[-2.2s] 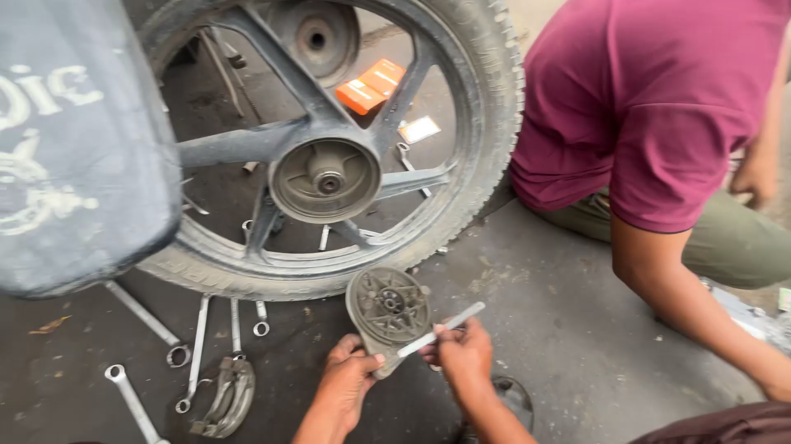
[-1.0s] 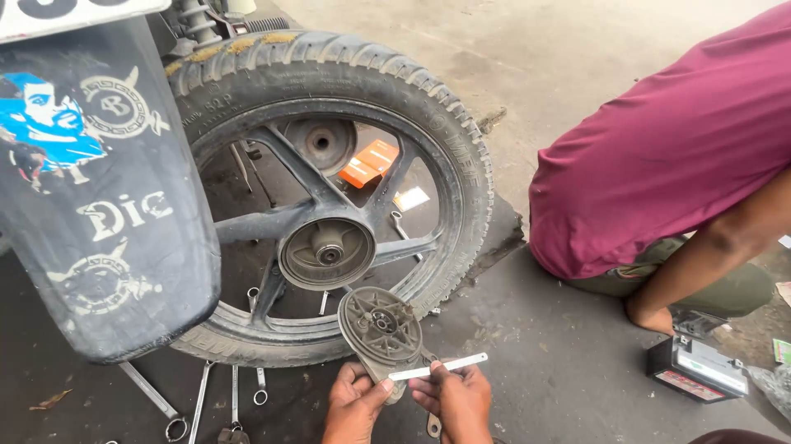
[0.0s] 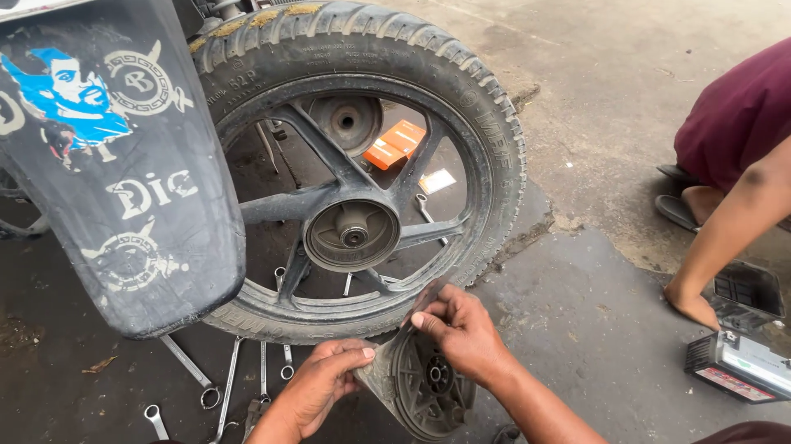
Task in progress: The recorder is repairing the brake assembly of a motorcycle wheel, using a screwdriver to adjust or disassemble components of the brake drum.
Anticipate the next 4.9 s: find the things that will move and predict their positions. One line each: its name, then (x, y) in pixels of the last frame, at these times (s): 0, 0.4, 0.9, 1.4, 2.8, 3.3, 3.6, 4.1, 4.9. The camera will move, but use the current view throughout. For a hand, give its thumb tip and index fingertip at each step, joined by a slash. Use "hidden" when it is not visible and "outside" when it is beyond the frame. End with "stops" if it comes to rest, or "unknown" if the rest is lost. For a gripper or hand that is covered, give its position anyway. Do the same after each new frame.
round grey brake backing plate: (428, 380) (430, 393) (433, 393) (430, 392) (438, 411) (433, 414) (430, 398) (433, 407) (428, 413)
thin flat metal blade: (420, 308) (421, 313) (418, 315) (425, 309) (433, 331) (429, 333) (441, 320) (431, 331) (434, 327)
left hand: (366, 352)/(377, 356) (369, 357)/(382, 363) (374, 352)/(384, 359) (375, 350)/(388, 353) (398, 370)/(399, 382) (402, 369)/(395, 388) (402, 360)/(399, 369) (397, 353)/(402, 362) (404, 354)/(395, 370)
right hand: (416, 317)/(414, 308) (423, 315)/(423, 306) (417, 319)/(427, 320) (416, 323)/(421, 316) (432, 340)/(429, 334) (429, 354)/(432, 349) (440, 335)/(441, 332) (430, 348)/(429, 345) (436, 342)/(434, 340)

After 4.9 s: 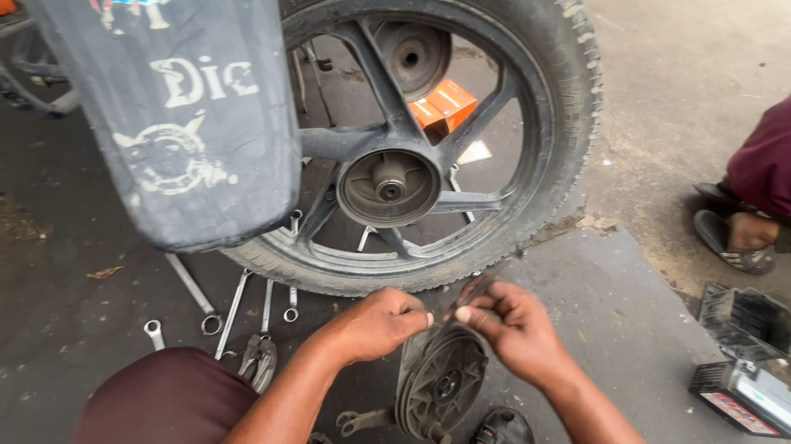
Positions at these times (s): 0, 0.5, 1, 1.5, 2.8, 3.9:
round grey brake backing plate: (442, 382) (444, 388) (440, 386) (442, 372) (443, 382) (404, 349)
thin flat metal blade: (463, 300) (473, 297) (474, 292) (467, 295) (453, 307) (518, 257)
left hand: (428, 319)/(413, 334) (430, 319)/(409, 334) (427, 313)/(412, 334) (422, 292)/(426, 312) (430, 301)/(422, 325) (390, 408)/(394, 400)
right hand: (463, 315)/(461, 313) (471, 309)/(472, 308) (459, 318)/(454, 314) (451, 314)/(465, 320) (450, 325)/(453, 319) (529, 255)/(533, 259)

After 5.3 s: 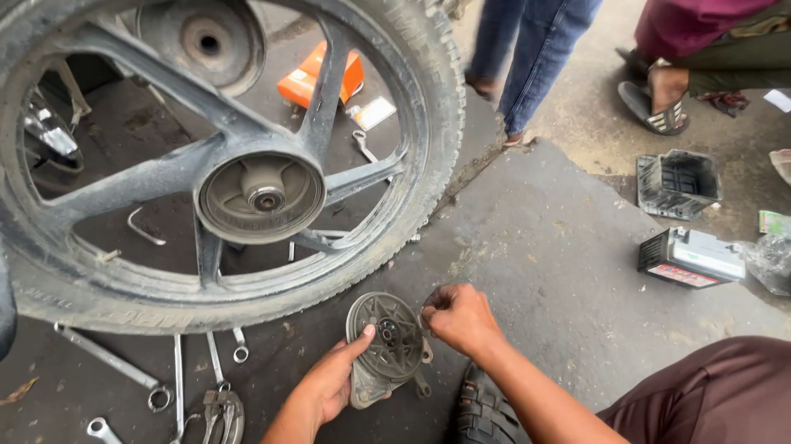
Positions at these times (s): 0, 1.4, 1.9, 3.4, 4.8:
round grey brake backing plate: (386, 338) (344, 337) (345, 339) (352, 345) (352, 335)
thin flat metal blade: (429, 305) (406, 302) (406, 308) (400, 349) (403, 353)
left hand: (369, 325)/(380, 341) (302, 313)/(354, 300) (297, 297)/(358, 301) (309, 335)/(332, 275) (288, 314)/(343, 282)
right hand: (427, 310)/(429, 313) (425, 319)/(425, 314) (423, 326)/(424, 321) (422, 345)/(424, 344) (418, 370)/(412, 364)

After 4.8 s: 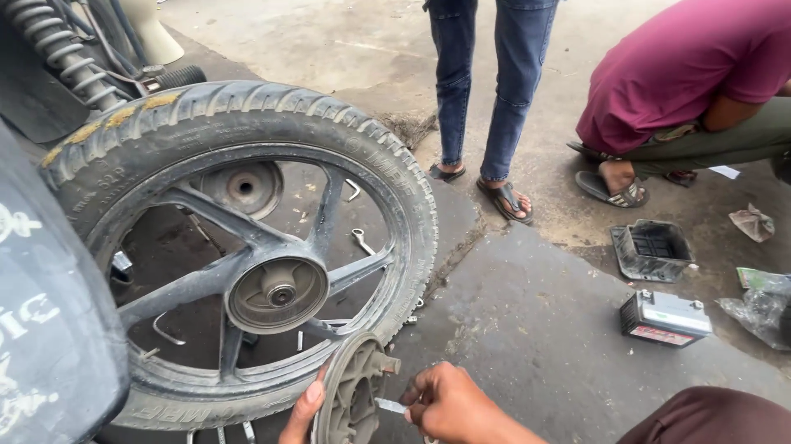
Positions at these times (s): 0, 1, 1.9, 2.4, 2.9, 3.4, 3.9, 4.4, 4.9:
round grey brake backing plate: (351, 395) (335, 389) (340, 397) (341, 395) (334, 399) (328, 403) (328, 399) (321, 392) (310, 397)
thin flat metal blade: (395, 407) (372, 421) (369, 442) (375, 427) (368, 430) (365, 443) (370, 433) hidden hidden
left hand: (297, 378)/(342, 350) (295, 389)/(329, 337) (302, 394)/(326, 342) (300, 395)/(327, 343) unknown
right hand: (409, 421)/(404, 417) (400, 426)/(391, 418) (393, 434)/(400, 434) (394, 437)/(400, 439) (383, 434)/(392, 433) (384, 440)/(391, 437) (389, 435)/(392, 433) outside/(374, 415) (389, 443)/(384, 434)

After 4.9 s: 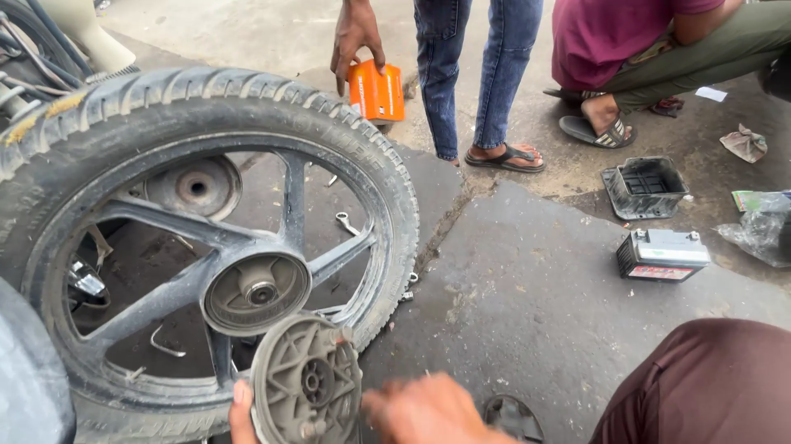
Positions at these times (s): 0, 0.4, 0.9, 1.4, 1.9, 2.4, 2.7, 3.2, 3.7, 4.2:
round grey brake backing plate: (309, 382) (317, 380) (310, 378) (308, 384) (318, 380) (321, 381) (331, 383) (328, 379) (323, 379) (319, 378)
thin flat metal blade: hidden hidden (355, 414) (359, 415) (355, 415) (357, 438) (361, 430) (361, 424) hidden hidden
left hand: (251, 368)/(287, 343) (248, 368)/(291, 340) (241, 371)/(288, 339) (240, 376)/(284, 345) (258, 382)/(306, 341) (276, 389)/(304, 331) (290, 393)/(314, 327) (286, 386)/(310, 330) (270, 377)/(317, 341) (259, 379)/(306, 338)
right hand: (387, 418)/(382, 410) (395, 411)/(388, 399) (379, 411)/(386, 402) (377, 418)/(380, 408) (370, 424)/(379, 412) (363, 443)/(385, 439) (373, 439)/(381, 434) (376, 440)/(384, 433) (387, 443)/(383, 435) (382, 443)/(375, 431)

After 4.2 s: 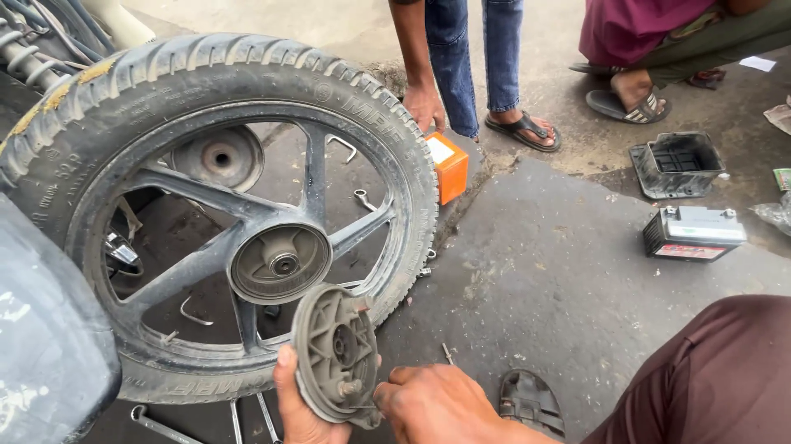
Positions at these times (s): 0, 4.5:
right hand: (399, 416)/(393, 405) (370, 388)/(373, 379)

